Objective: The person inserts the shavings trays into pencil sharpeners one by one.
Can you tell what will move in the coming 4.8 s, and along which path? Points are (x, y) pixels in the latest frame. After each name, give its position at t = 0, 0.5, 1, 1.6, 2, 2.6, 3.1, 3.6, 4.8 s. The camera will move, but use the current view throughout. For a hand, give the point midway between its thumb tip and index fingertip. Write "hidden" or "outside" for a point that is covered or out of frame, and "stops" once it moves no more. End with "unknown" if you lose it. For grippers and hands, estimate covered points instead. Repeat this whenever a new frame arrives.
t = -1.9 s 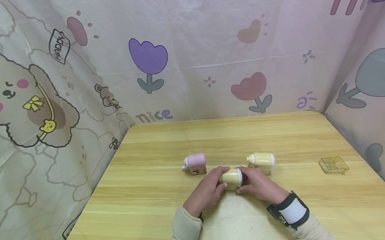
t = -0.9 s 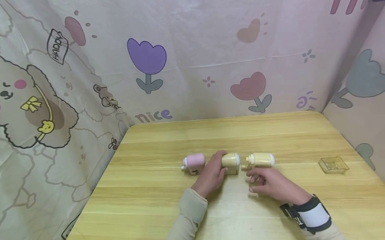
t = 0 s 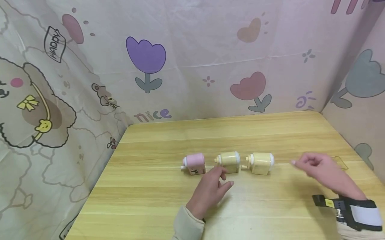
clear yellow shavings tray: (337, 163) (337, 163) (328, 166) (322, 167) (317, 166) (299, 172) (287, 183) (282, 191) (281, 193)
left hand: (228, 179) (230, 185) (229, 186) (229, 188) (229, 188) (230, 189) (230, 190) (234, 190) (256, 165)
right hand: (296, 167) (333, 154) (332, 162) (328, 167) (319, 165) (299, 174) (289, 185) (285, 193) (283, 195)

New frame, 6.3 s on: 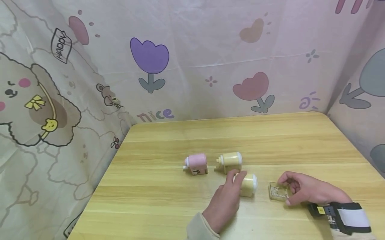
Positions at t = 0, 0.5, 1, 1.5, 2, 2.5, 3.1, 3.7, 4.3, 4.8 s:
clear yellow shavings tray: (280, 191) (275, 189) (270, 191) (265, 191) (262, 190) (260, 189) stops
right hand: (283, 195) (278, 192) (273, 192) (267, 192) (264, 192) (262, 188) (259, 189) (255, 190) stops

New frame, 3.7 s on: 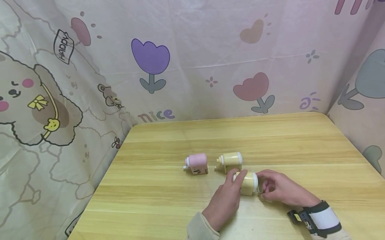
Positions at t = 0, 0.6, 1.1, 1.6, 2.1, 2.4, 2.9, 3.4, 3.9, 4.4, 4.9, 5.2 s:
right hand: (255, 190) (255, 187) (255, 187) (253, 186) (252, 187) (252, 186) (251, 186) (250, 186) (249, 186) (248, 185) (248, 186) (259, 183)

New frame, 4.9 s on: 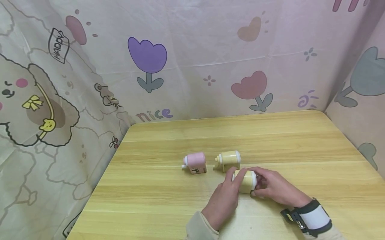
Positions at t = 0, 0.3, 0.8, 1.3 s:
yellow pencil sharpener: (244, 181) (248, 180) (261, 167) (262, 164)
left hand: (239, 180) (241, 179) (254, 166) (255, 163)
right hand: (246, 185) (257, 182) (274, 182) (274, 182)

